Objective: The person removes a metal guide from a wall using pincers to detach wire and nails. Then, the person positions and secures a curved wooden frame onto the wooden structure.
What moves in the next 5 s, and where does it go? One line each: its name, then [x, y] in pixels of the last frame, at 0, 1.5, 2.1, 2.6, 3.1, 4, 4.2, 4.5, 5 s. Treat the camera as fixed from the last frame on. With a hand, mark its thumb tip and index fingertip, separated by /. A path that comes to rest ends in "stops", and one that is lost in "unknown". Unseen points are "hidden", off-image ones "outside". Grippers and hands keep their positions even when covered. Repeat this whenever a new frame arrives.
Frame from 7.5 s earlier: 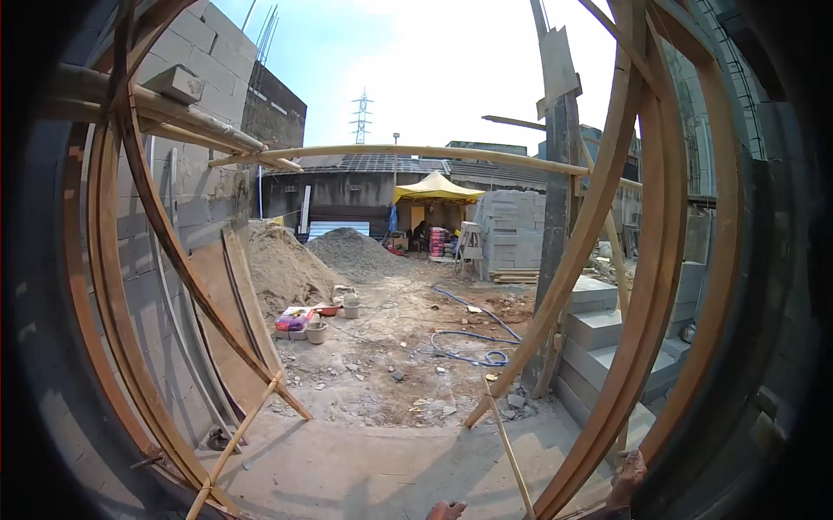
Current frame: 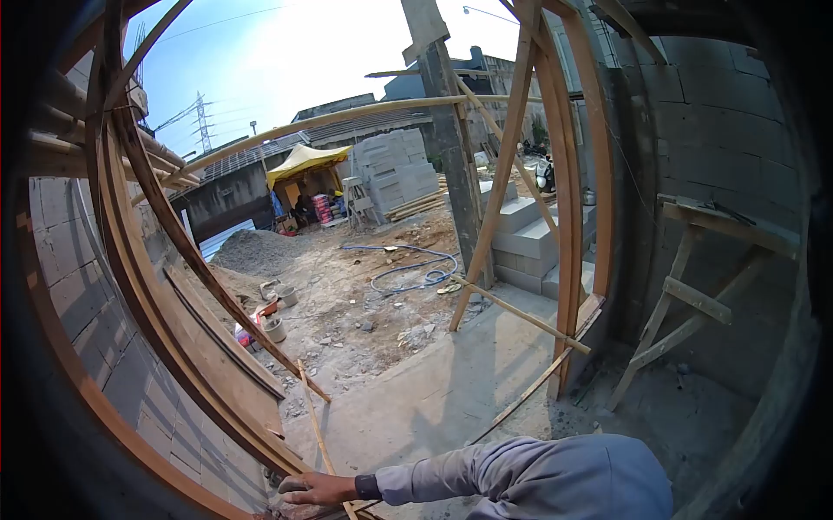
thin metal wire: hidden hidden outside [194, 514] outside outside outside outside outside

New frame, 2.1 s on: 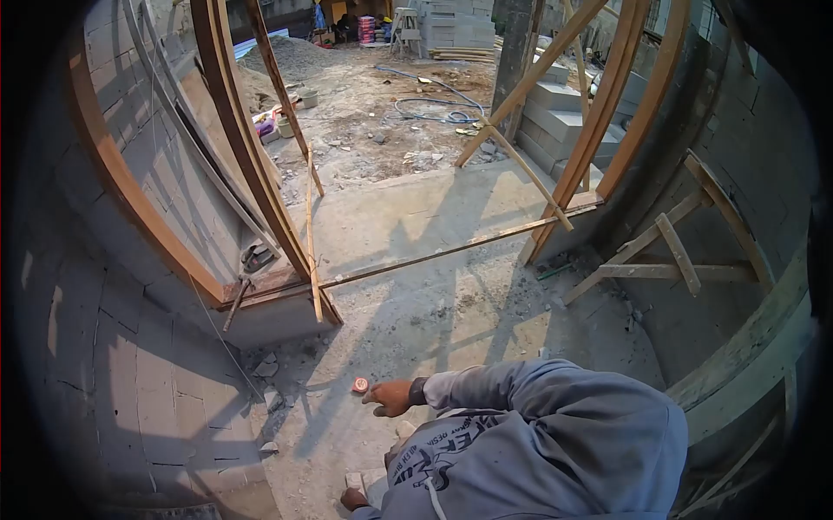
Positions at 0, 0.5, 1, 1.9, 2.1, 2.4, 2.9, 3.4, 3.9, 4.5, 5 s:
thin metal wire: [228, 346] [178, 242] [197, 267] [245, 319] [247, 319] [234, 308] [249, 311] [259, 313] [266, 314] [315, 421] [316, 293]
left hand: [355, 486]/[353, 487] [363, 497]/[362, 497] [303, 399]/[305, 399] [264, 354]/[268, 345] [271, 367]/[275, 357] [274, 381]/[276, 366] [321, 453]/[327, 449] [290, 331]/[291, 327] [300, 312]/[309, 319] [264, 479]/[268, 471] [318, 439]/[333, 435]
right hand: [374, 414]/[364, 401] [173, 179]/[151, 192] [344, 352]/[342, 349] [402, 394]/[397, 393] [335, 326]/[321, 306] [195, 156]/[191, 133] [339, 328]/[358, 321] [371, 398]/[386, 396] [429, 404]/[436, 401] [319, 402]/[340, 383] [230, 203]/[250, 223]

